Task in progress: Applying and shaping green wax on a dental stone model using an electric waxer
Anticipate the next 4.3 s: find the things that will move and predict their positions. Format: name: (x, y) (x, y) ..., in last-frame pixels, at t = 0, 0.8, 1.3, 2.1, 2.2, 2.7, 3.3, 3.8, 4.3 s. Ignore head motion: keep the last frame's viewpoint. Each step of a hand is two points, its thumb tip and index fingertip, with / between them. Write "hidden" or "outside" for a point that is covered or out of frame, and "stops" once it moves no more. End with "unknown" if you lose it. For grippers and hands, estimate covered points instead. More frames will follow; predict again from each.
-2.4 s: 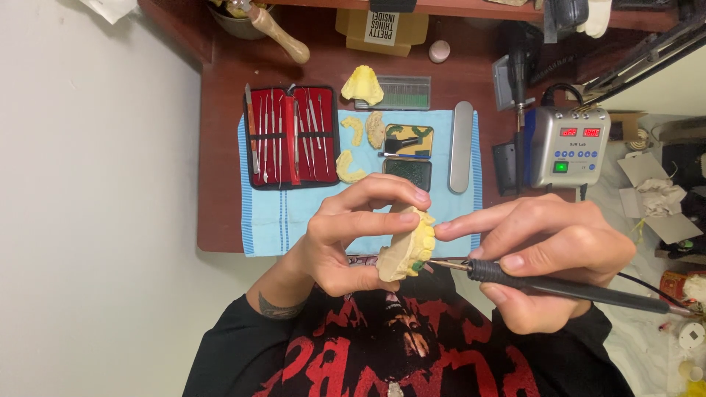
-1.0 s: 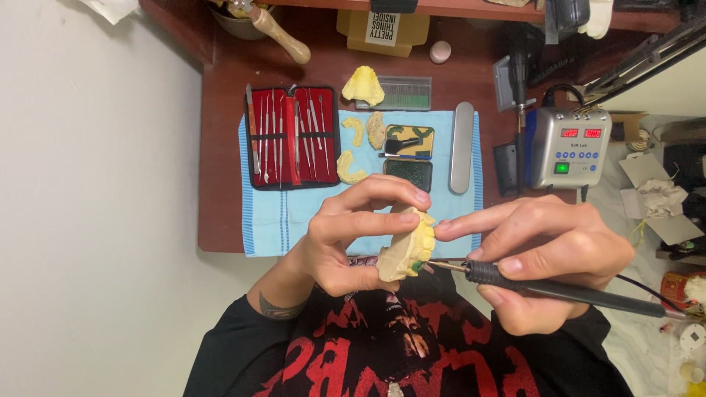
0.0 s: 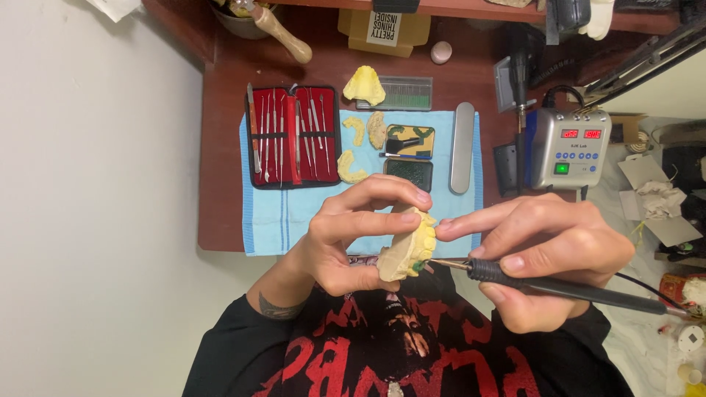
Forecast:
yellow dental stone model with green wax: (408, 246) (395, 224) (413, 211) (418, 213) (417, 214) (417, 210) (405, 201) stops
black electric waxer pen: (557, 287) (669, 222) (631, 183) (625, 179) (625, 178) (624, 180) (581, 223) (451, 192) (448, 191)
left hand: (397, 283)/(415, 222) (388, 256)/(393, 199) (404, 241)/(414, 186) (407, 244)/(418, 186) (408, 243)/(418, 188) (406, 241)/(416, 182) (406, 233)/(403, 167) (406, 231)/(393, 171) (410, 229)/(395, 170)
right hand: (488, 281)/(512, 266) (691, 187)/(669, 190) (605, 158)/(630, 160) (596, 151)/(620, 153) (595, 151)/(619, 153) (597, 151)/(619, 154) (564, 191)/(568, 176) (425, 182)/(433, 173) (426, 180)/(433, 172)

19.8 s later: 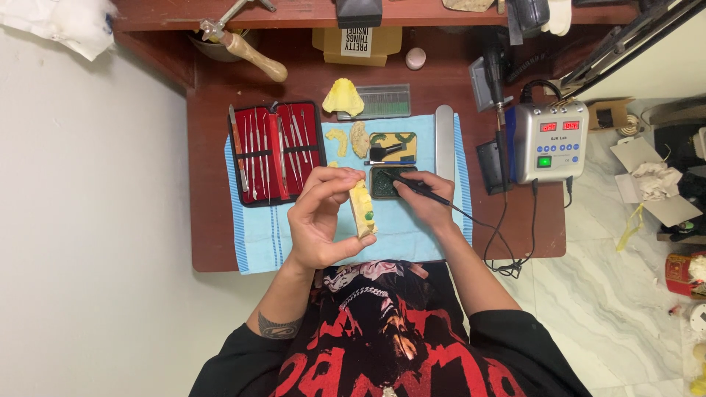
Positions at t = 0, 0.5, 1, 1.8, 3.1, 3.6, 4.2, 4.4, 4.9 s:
yellow dental stone model with green wax: (362, 210) (362, 209) (361, 209) (395, 225) (385, 255) stops
black electric waxer pen: (424, 191) (423, 190) (425, 191) (525, 289) (529, 309) (527, 305) stops
left hand: (377, 238)/(354, 183) (377, 238)/(353, 183) (377, 238)/(352, 183) (420, 257)/(373, 200) (412, 276)/(359, 247) stops
right hand: (397, 183)/(402, 174) (397, 183)/(402, 174) (399, 184)/(403, 176) (480, 276)/(502, 267) (486, 303)/(500, 285) (481, 297)/(495, 279) stops

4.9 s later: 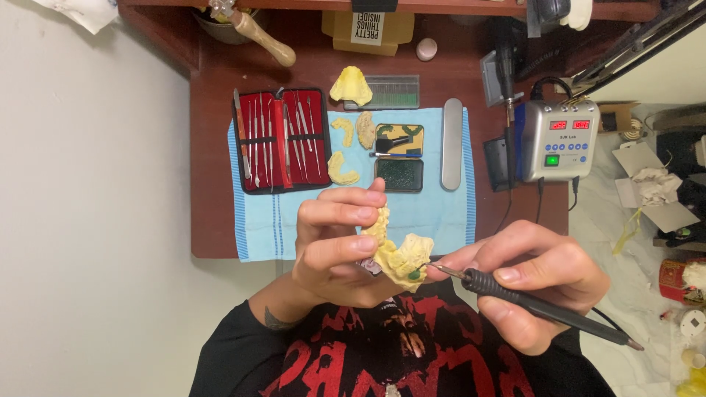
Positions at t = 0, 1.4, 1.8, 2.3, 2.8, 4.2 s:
left hand: (423, 272)/(369, 247) (420, 271)/(373, 245) (424, 270)/(376, 245) (424, 272)/(375, 242) (429, 277)/(375, 244) (427, 292)/(379, 234)
right hand: (492, 296)/(509, 278) (492, 299)/(509, 283) (495, 299)/(511, 284) (496, 298)/(513, 281) (491, 297)/(508, 280) (509, 296)/(522, 277)

